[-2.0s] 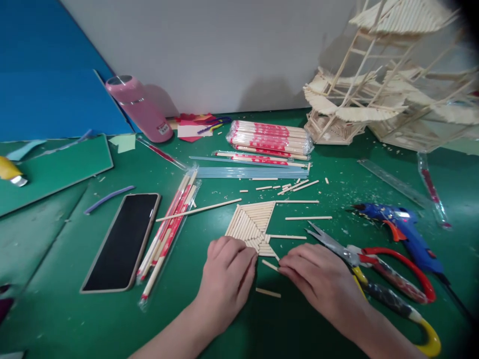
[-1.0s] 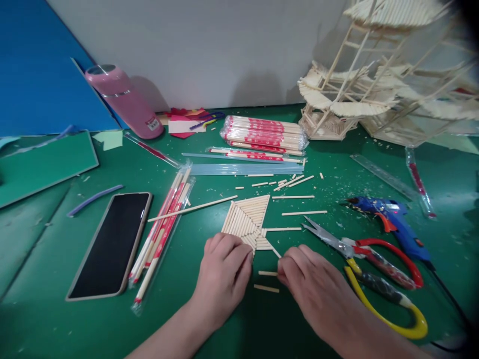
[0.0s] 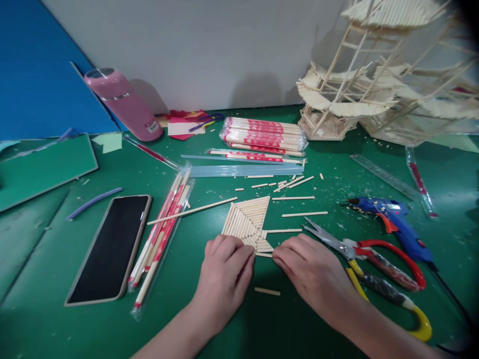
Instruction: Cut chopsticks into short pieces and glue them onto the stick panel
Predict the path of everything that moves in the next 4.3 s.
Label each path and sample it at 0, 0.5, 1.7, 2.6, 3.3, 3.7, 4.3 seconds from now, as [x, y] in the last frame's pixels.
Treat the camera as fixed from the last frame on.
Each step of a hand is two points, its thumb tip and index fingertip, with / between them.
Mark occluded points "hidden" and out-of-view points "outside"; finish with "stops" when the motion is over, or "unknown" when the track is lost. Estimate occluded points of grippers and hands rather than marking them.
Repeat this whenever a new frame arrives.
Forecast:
short chopstick piece: [265, 255] [266, 251] [267, 249] [267, 249] [267, 249] [266, 249] [285, 269]
left hand: [250, 257]/[257, 254] [258, 254]/[257, 256] [256, 252]/[256, 258] [257, 251]/[255, 257] [255, 251]/[255, 258] [256, 251]/[255, 258] [279, 275]/[286, 263]
right hand: [281, 258]/[274, 262] [280, 251]/[278, 253] [284, 247]/[276, 249] [284, 250]/[275, 250] [284, 250]/[275, 249] [284, 249]/[275, 250] [297, 269]/[288, 273]

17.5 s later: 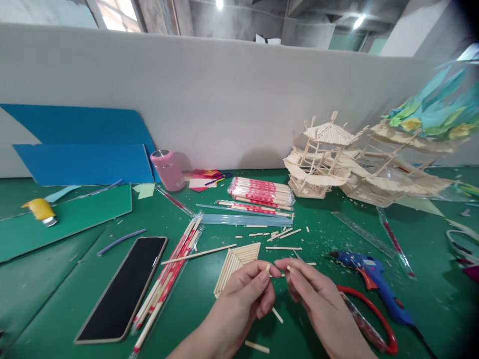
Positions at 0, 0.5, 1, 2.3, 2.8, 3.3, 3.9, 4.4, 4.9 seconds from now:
red and yellow handled scissors: [346, 304] [346, 304] [346, 304] hidden hidden [307, 323] [321, 302] [307, 288] hidden
short chopstick piece: [268, 268] [268, 267] [257, 256] [268, 270] [267, 273] [266, 269] [264, 264] [266, 301] hidden
tiny chopstick offcut: [289, 268] [284, 277] [279, 285] [279, 285] [279, 285] [279, 285] [279, 285] hidden hidden
left hand: [272, 270]/[279, 277] [273, 270]/[279, 271] [261, 257]/[263, 264] [274, 271]/[276, 278] [273, 275]/[280, 285] [273, 279]/[281, 294] [269, 269]/[272, 285] [289, 286]/[292, 312] [275, 276]/[281, 303]
right hand: [289, 271]/[277, 264] [287, 273]/[275, 265] [308, 297]/[299, 284] unknown

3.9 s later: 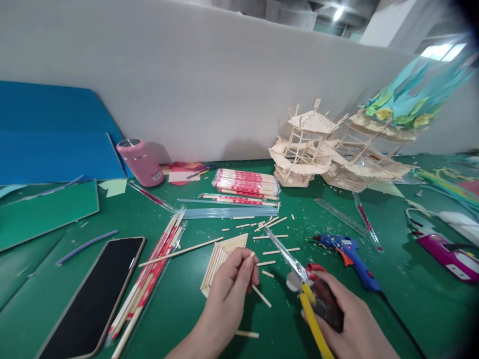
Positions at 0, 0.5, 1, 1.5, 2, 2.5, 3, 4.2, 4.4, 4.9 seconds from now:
red and yellow handled scissors: [308, 289] [287, 276] [278, 288] [269, 281] [268, 275] [266, 273] [277, 286] [272, 288] [268, 297] [284, 325]
short chopstick piece: [251, 256] [254, 293] hidden hidden hidden [236, 285] [250, 301] [237, 289] [234, 287] [239, 317]
left hand: [256, 261]/[260, 275] [277, 275]/[280, 300] [262, 266]/[269, 292] [255, 260]/[261, 287] [254, 254]/[259, 278] [257, 269]/[258, 289] [271, 282]/[275, 295] [259, 273]/[265, 297] [258, 276]/[264, 300] [262, 303]/[273, 315]
right hand: [305, 304]/[303, 273] [288, 298]/[297, 266] [321, 273]/[312, 251] [293, 291]/[295, 295] [316, 284]/[293, 284] [295, 282]/[292, 256] [286, 298]/[298, 248] [283, 302]/[280, 283] [283, 302]/[281, 291] [304, 319]/[290, 297]

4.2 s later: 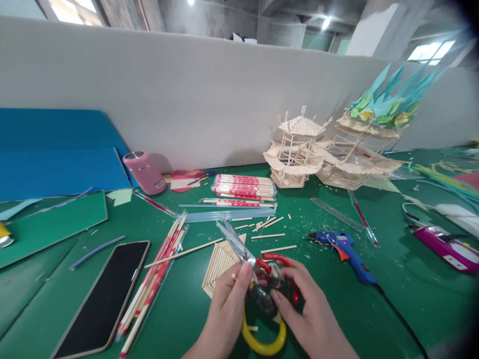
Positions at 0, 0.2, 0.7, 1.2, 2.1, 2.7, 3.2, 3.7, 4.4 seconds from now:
red and yellow handled scissors: [262, 276] [259, 281] [272, 297] [286, 262] [285, 259] [293, 267] [292, 267] [289, 267] [283, 264]
short chopstick piece: [232, 280] [230, 278] [234, 305] [189, 289] [234, 268] [226, 281] [223, 280] [232, 291] [248, 309]
left hand: [252, 265]/[259, 288] [251, 268]/[258, 290] [254, 290]/[266, 304] [206, 286]/[202, 309] [235, 270]/[235, 277] [226, 280]/[230, 287] [222, 280]/[227, 285] [228, 285]/[233, 295] [240, 314]/[243, 327]
right hand: [277, 294]/[275, 277] [277, 294]/[276, 284] [296, 308]/[285, 290] [303, 276]/[299, 267] [299, 269]/[297, 263] [309, 277]/[312, 270] [301, 288]/[302, 258] [298, 279]/[299, 259] [258, 314]/[248, 308]

